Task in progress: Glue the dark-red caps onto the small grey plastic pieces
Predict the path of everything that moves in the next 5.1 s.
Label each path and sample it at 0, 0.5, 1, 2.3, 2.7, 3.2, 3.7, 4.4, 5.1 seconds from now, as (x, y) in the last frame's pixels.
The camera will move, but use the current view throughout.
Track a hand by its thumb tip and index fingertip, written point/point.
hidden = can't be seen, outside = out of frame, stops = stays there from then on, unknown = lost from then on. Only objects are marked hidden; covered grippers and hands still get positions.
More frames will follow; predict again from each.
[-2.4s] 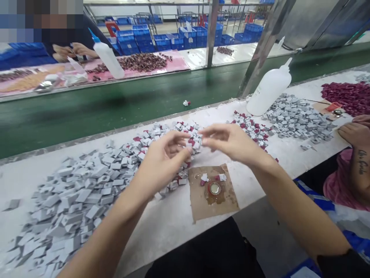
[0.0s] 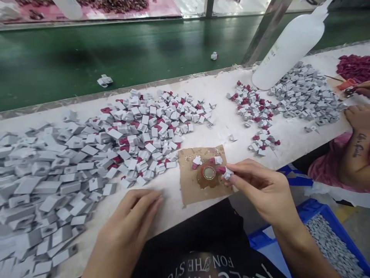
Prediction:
grey piece with dark-red cap: (224, 172) (216, 178) (230, 178) (155, 67) (148, 70) (99, 67) stops
small grey plastic piece: (160, 196) (158, 196) (210, 175) hidden (145, 74) (92, 70) stops
grey piece with dark-red cap: (214, 56) (214, 56) (214, 56) (170, 55) (168, 60) (198, 108) (235, 171) (227, 175) (216, 180)
small grey plastic piece: hidden hidden hidden hidden hidden hidden (96, 186) (148, 202) (189, 181)
left hand: (157, 204)/(164, 196) (158, 203)/(162, 192) (216, 178)/(211, 171) (158, 70)/(153, 69) (149, 69)/(140, 63) (53, 170)/(64, 159) (91, 191)/(93, 182) (149, 209)/(151, 199) (191, 188)/(193, 180)
right hand: (228, 176)/(226, 168) (221, 181)/(214, 174) (230, 177)/(228, 166) (170, 66)/(165, 56) (168, 65)/(167, 58) unknown

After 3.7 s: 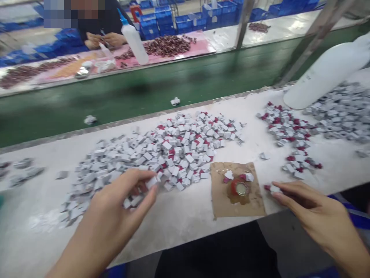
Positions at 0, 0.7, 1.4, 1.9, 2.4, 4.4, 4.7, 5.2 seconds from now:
grey piece with dark-red cap: (273, 189) (268, 191) (256, 193) (277, 188) (273, 188) (185, 106) stops
small grey plastic piece: (153, 182) (184, 205) (225, 192) (252, 181) (257, 183) (181, 108) stops
grey piece with dark-red cap: (273, 102) (273, 102) (273, 102) (273, 102) (273, 102) hidden (257, 195) (254, 196)
left hand: (157, 185)/(157, 179) (189, 210)/(190, 202) (229, 198)/(230, 190) (262, 187)/(257, 181) (264, 190)/(267, 185) (155, 190)/(149, 182) (158, 189)/(159, 181) (186, 212)/(186, 211)
right hand: (275, 192)/(273, 187) (270, 194)/(268, 184) (259, 197)/(251, 191) (273, 187)/(269, 178) (266, 190)/(264, 182) unknown

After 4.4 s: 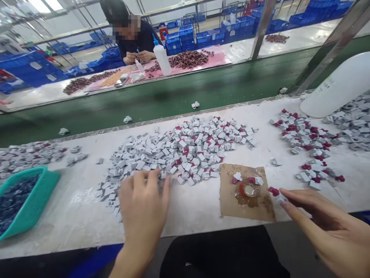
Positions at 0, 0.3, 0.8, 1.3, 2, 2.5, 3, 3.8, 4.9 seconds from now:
grey piece with dark-red cap: hidden (258, 191) (255, 191) (270, 193) (259, 197) (228, 105) (219, 106) (198, 108) (198, 108)
small grey plastic piece: hidden hidden (192, 193) (217, 194) (250, 193) hidden hidden (195, 110) (195, 110)
grey piece with dark-red cap: (283, 90) (283, 90) (283, 90) (283, 90) (283, 90) (283, 90) (236, 85) (247, 199) (255, 191)
left hand: (166, 179)/(162, 172) (169, 179)/(170, 173) (192, 202)/(191, 202) (220, 199)/(217, 192) (256, 198)/(256, 192) (224, 108)/(220, 111) (223, 98)/(222, 94) (228, 197)/(234, 196) (187, 201)/(185, 199)

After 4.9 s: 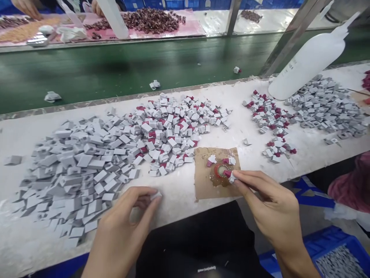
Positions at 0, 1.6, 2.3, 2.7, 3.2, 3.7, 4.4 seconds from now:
grey piece with dark-red cap: (230, 175) (216, 114) (194, 55) stops
small grey plastic piece: (156, 195) (206, 115) (190, 54) stops
grey piece with dark-red cap: (237, 69) (237, 69) (211, 65) (238, 78) (239, 181) (238, 200) (236, 190)
left hand: (158, 196)/(156, 193) (212, 119)/(212, 118) (194, 70)/(189, 68) (231, 83)/(232, 91) (230, 174)/(234, 175) (126, 185)/(125, 178) (116, 192)/(123, 177)
right hand: (237, 180)/(231, 178) (215, 117)/(211, 109) (210, 70)/(207, 60) (225, 88)/(233, 85) (233, 186)/(231, 175) (240, 205)/(237, 197) (239, 195)/(238, 188)

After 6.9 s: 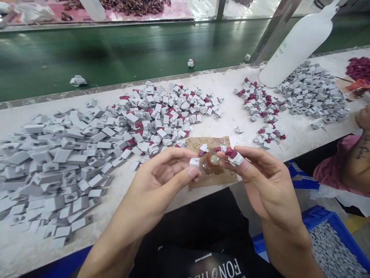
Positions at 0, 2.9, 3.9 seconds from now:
grey piece with dark-red cap: (234, 156) (16, 73) (16, 73)
small grey plastic piece: (195, 163) (8, 75) (8, 75)
grey piece with dark-red cap: (191, 63) (235, 153) (229, 156)

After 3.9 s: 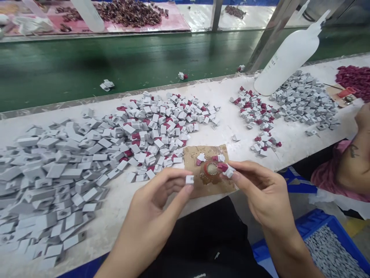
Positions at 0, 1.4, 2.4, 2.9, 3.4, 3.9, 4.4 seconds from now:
grey piece with dark-red cap: (226, 169) (122, 58) (133, 77) stops
small grey plastic piece: (190, 179) hidden (128, 78) stops
grey piece with dark-red cap: (183, 76) hidden hidden (241, 160) (224, 173) (217, 172) (223, 168)
small grey plastic piece: hidden hidden hidden hidden (154, 194) (162, 194) (210, 164)
left hand: (192, 184)/(191, 177) (130, 63)/(128, 67) (61, 153)/(68, 148) unknown
right hand: (227, 171)/(226, 164) (153, 81)/(143, 76) unknown

